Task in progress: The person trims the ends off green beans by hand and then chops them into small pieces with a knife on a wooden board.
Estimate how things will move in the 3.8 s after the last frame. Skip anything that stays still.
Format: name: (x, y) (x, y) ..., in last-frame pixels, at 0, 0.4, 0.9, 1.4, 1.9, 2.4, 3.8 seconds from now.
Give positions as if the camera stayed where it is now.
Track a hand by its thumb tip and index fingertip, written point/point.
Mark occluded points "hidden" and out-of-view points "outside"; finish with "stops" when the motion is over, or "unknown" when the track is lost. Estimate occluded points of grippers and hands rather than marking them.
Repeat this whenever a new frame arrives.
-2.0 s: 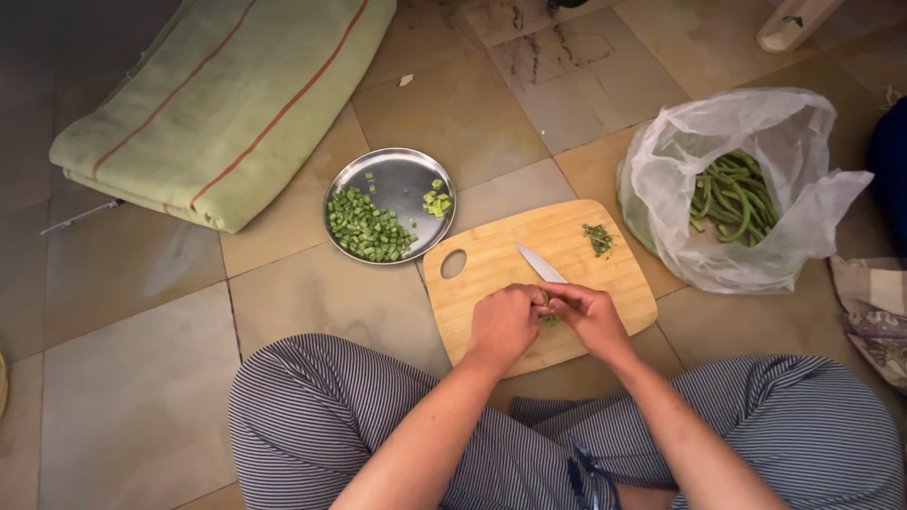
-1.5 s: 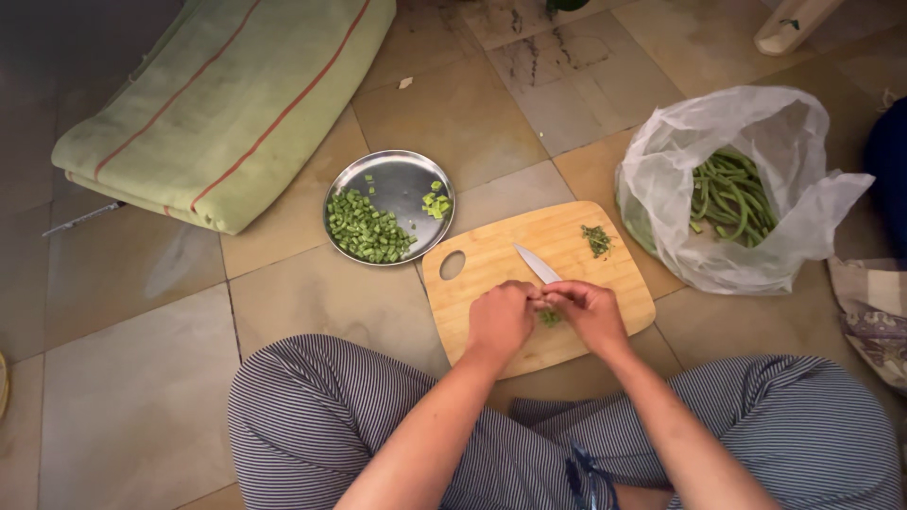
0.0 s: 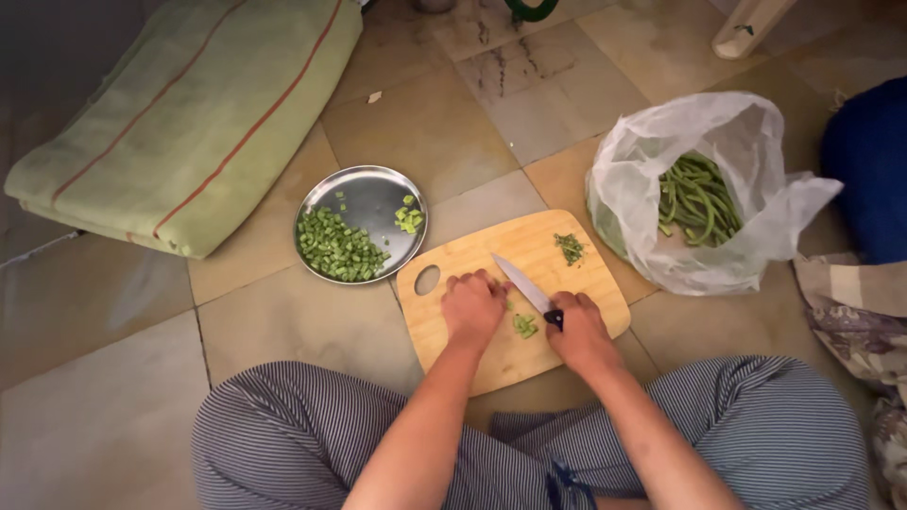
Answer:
black-handled kitchen knife: (543, 305) (575, 301) (538, 302) (530, 301) (520, 296) (513, 290) (507, 295)
left hand: (508, 286)/(491, 292) (492, 286)/(491, 272) (503, 274)/(497, 269) (500, 273)/(498, 270) (496, 274)/(499, 273) stops
right hand: (552, 327)/(555, 302) (563, 296)/(569, 315) (545, 317)/(557, 322) (538, 317)/(553, 325) (538, 328)/(543, 320) (526, 315)/(536, 313) (537, 326)/(539, 319)

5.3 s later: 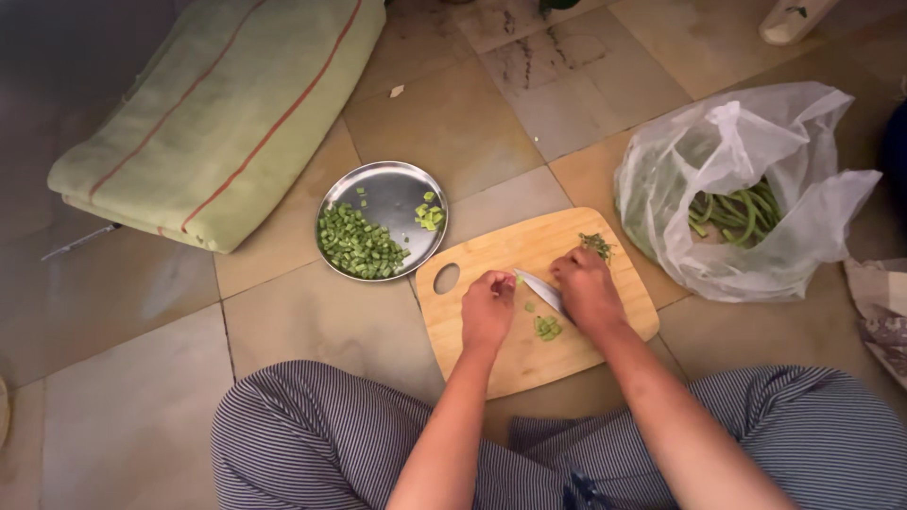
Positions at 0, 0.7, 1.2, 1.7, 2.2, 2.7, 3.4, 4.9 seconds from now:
handful of chopped bean pieces: (547, 327) (542, 329) (539, 331) (553, 310) (526, 325) (507, 315) (432, 254) (425, 198)
left hand: (510, 280)/(508, 282) (493, 274)/(508, 273) (470, 294)/(459, 281) (504, 298)/(509, 290) (522, 301)/(536, 305) (500, 292)/(516, 291) (414, 239)/(414, 239) (476, 269)/(475, 259)
right hand: (564, 276)/(555, 269) (550, 334)/(526, 311) (542, 343)/(528, 330) (551, 322)/(547, 308) (541, 326)/(534, 312) (538, 350)/(534, 344) (638, 336)/(630, 328) (741, 236)/(736, 227)

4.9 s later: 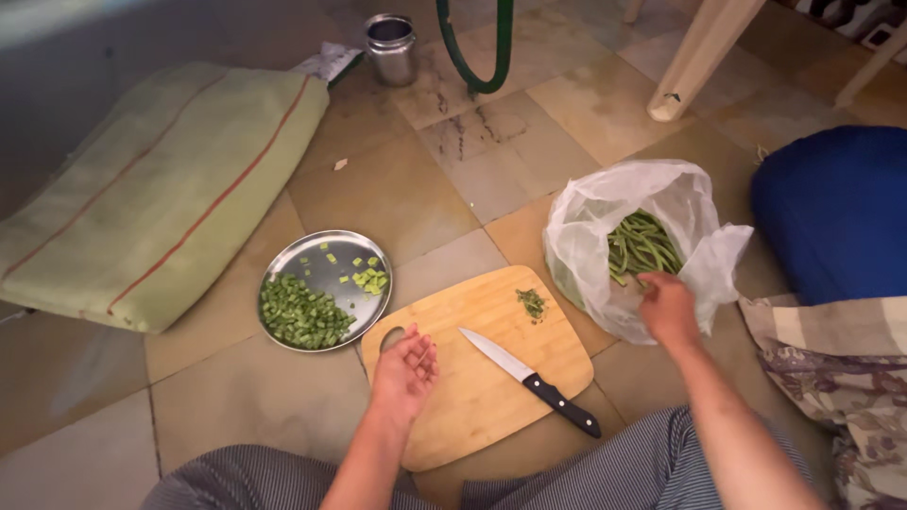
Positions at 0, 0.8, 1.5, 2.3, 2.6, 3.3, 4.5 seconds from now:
black-handled kitchen knife: (529, 377) (529, 377) (529, 377) (528, 365) (513, 371) (498, 384) (535, 352)
long green bean: hidden (684, 280) (489, 364) (445, 346) stops
left hand: (413, 336)/(413, 326) (434, 339)/(439, 328) (485, 361)/(493, 343) (435, 349)/(437, 346) (442, 350)/(442, 349) (443, 352)/(442, 347) (449, 362)/(446, 345)
right hand: (652, 290)/(647, 281) (699, 290)/(692, 272) (525, 396)/(504, 388) (552, 397)/(563, 384) (518, 392)/(532, 393) (503, 408)/(522, 410) (533, 372)/(555, 374)

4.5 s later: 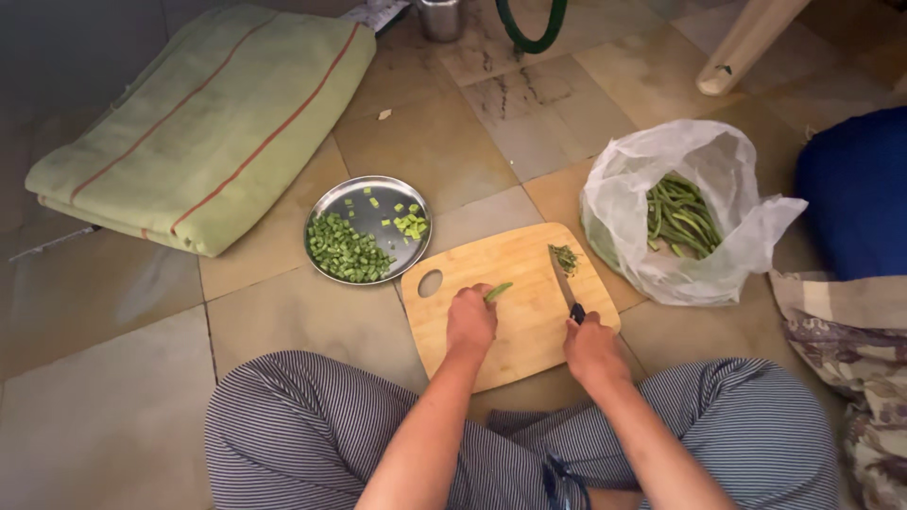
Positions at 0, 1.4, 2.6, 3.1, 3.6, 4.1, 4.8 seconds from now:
black-handled kitchen knife: (572, 303) (556, 319) (534, 329) (520, 308) (544, 337) (538, 338) (529, 334)
right hand: (570, 320)/(590, 326) (552, 334)/(564, 359) (534, 344)/(551, 354) (520, 321)/(533, 326) (542, 351)/(560, 361) (536, 349)/(554, 360) (530, 347)/(545, 356)

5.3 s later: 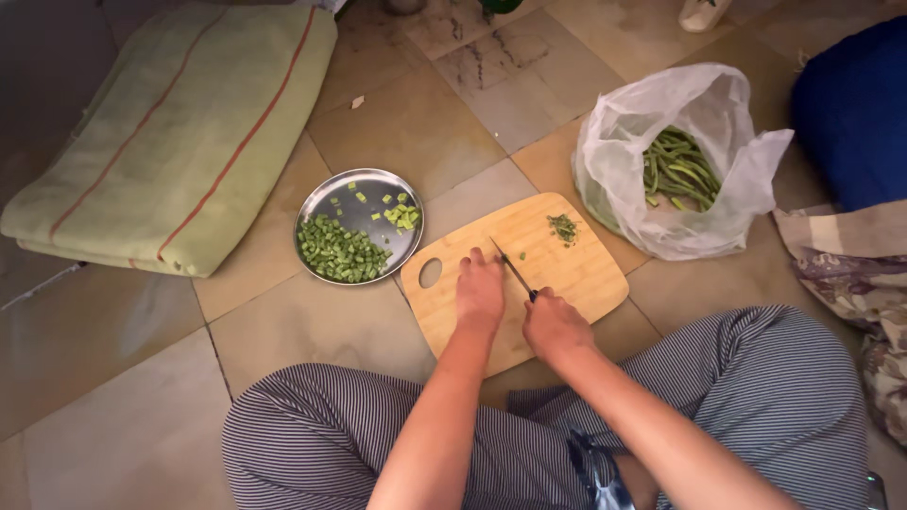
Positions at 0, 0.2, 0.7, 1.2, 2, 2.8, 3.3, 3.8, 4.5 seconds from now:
black-handled kitchen knife: (527, 289) (529, 292) (525, 284) (534, 294) (533, 301) (540, 308) (541, 307) (550, 312) (538, 311)
left hand: (493, 275)/(497, 259) (494, 279)/(491, 263) (496, 276)/(493, 263) (499, 278)/(494, 264) (497, 285)/(493, 270) (494, 287)/(493, 274) stops
right hand: (529, 303)/(545, 307) (530, 304)/(545, 308) (527, 298)/(542, 302) (537, 307)/(553, 311) (535, 315)/(553, 318) (544, 322)/(561, 327) (545, 321)/(560, 322) (550, 327)/(567, 330) (540, 328)/(559, 335)

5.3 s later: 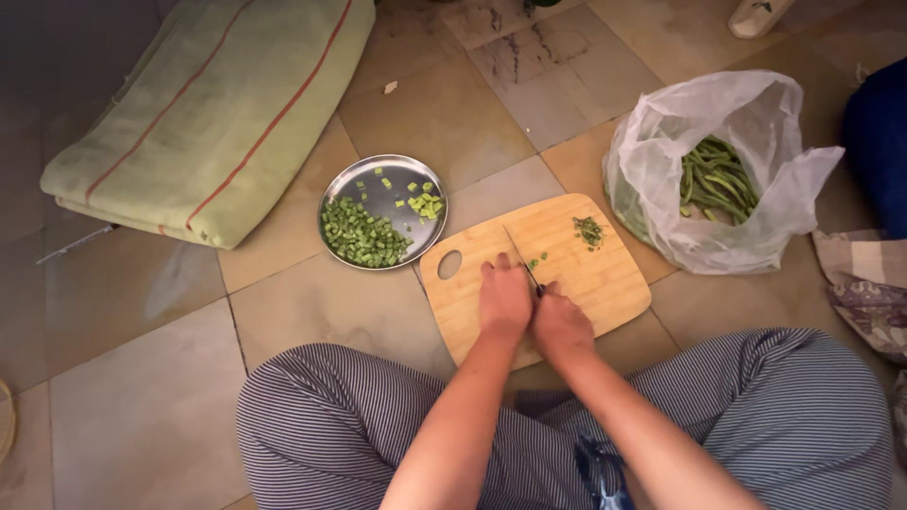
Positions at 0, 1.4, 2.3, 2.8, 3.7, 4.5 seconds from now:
black-handled kitchen knife: (533, 280) (555, 307) (548, 315) (533, 287) stops
left hand: (523, 289)/(519, 279) (515, 284)/(519, 279) (512, 273)/(516, 269) (515, 281)/(519, 270) stops
right hand: (536, 303)/(551, 301) (556, 326)/(574, 334) (547, 332)/(566, 338) (537, 306)/(554, 310) (542, 313)/(559, 314) (538, 306)/(555, 308)

